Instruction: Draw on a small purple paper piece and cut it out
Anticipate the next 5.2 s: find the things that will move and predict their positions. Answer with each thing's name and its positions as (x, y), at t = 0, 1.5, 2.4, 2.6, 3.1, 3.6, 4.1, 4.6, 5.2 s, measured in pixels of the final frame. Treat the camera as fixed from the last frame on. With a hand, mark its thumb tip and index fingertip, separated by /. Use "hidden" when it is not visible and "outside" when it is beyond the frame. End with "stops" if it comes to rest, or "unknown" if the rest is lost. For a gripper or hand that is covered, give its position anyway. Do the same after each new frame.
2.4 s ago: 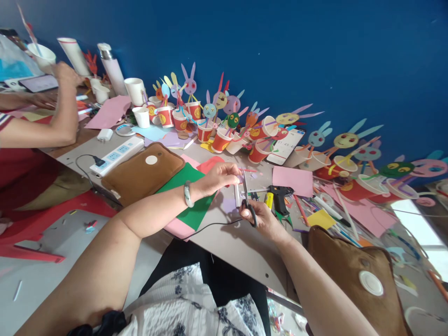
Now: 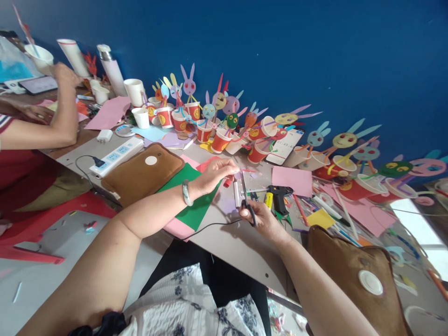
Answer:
black-handled scissors: (246, 199) (244, 199) (256, 193) (255, 195) (248, 200) (246, 201) (245, 201) (246, 202) (295, 187)
left hand: (240, 169)/(231, 175) (237, 174)/(231, 174) (236, 169)/(233, 173) (237, 172)/(233, 178) (227, 195)/(222, 196) (212, 209)/(212, 209) (210, 209)/(212, 207) (231, 198)/(224, 195) (250, 176)/(251, 176)
right hand: (239, 209)/(248, 217) (239, 210)/(249, 218) (246, 197)/(250, 210) (245, 202)/(248, 210) (237, 202)/(250, 212) (236, 202)/(250, 212) (235, 203)/(248, 212) (237, 202)/(252, 212) (288, 178)/(278, 191)

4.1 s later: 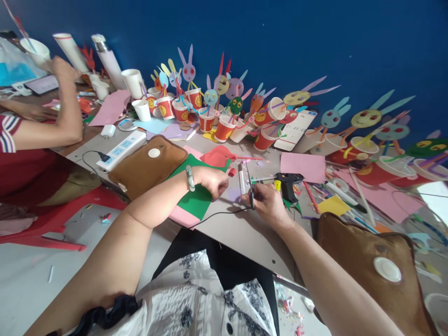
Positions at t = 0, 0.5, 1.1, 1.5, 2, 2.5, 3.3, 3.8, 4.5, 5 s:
black-handled scissors: (251, 189) (251, 190) (306, 173) (308, 172) (303, 173) (304, 172) (271, 180) (271, 179) (278, 180) (282, 177)
small purple paper piece: (261, 163) (261, 163) (261, 163) (261, 163) (261, 163) (266, 159) (254, 174) (258, 178) stops
left hand: (214, 198)/(216, 196) (236, 187)/(229, 184) (256, 164)/(257, 164) (262, 163)/(263, 162) (259, 163)/(263, 162) (263, 163)/(263, 162) (258, 173)/(252, 171) (262, 180)/(255, 177) (269, 178)/(258, 180) (267, 180)/(257, 180)
right hand: (240, 192)/(254, 201) (242, 191)/(258, 200) (298, 163)/(287, 178) (302, 163)/(291, 178) (297, 163)/(289, 177) (297, 163)/(288, 177) (258, 177)/(259, 182) (258, 180)/(259, 182) (262, 183)/(262, 184) (263, 181)/(265, 184)

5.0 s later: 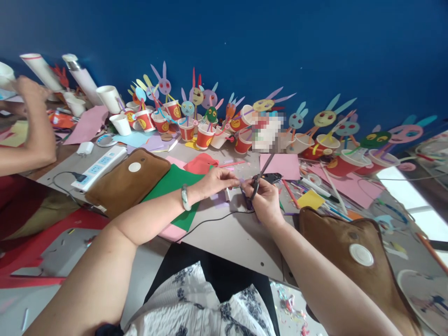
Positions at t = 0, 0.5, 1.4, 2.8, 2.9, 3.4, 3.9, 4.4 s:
black-handled scissors: (258, 179) (248, 183) (238, 187) stops
small purple paper piece: (240, 182) (235, 171) (234, 168) (234, 169) (234, 169) (233, 167) stops
left hand: (244, 184)/(237, 185) (238, 169)/(231, 172) (237, 168)/(230, 173) (237, 170)/(232, 173) (237, 170)/(231, 173) (236, 169)/(230, 172) (234, 168)/(228, 172) (233, 167)/(226, 171)
right hand: (242, 184)/(245, 187) (232, 190)/(239, 194) (230, 194)/(232, 201) (230, 193)/(235, 202) stops

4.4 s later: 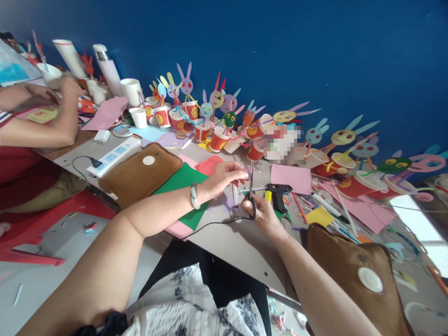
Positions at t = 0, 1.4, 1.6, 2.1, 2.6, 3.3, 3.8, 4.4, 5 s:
left hand: (250, 173)/(241, 176) (243, 162)/(237, 171) (246, 164)/(240, 173) (247, 171)/(241, 174) stops

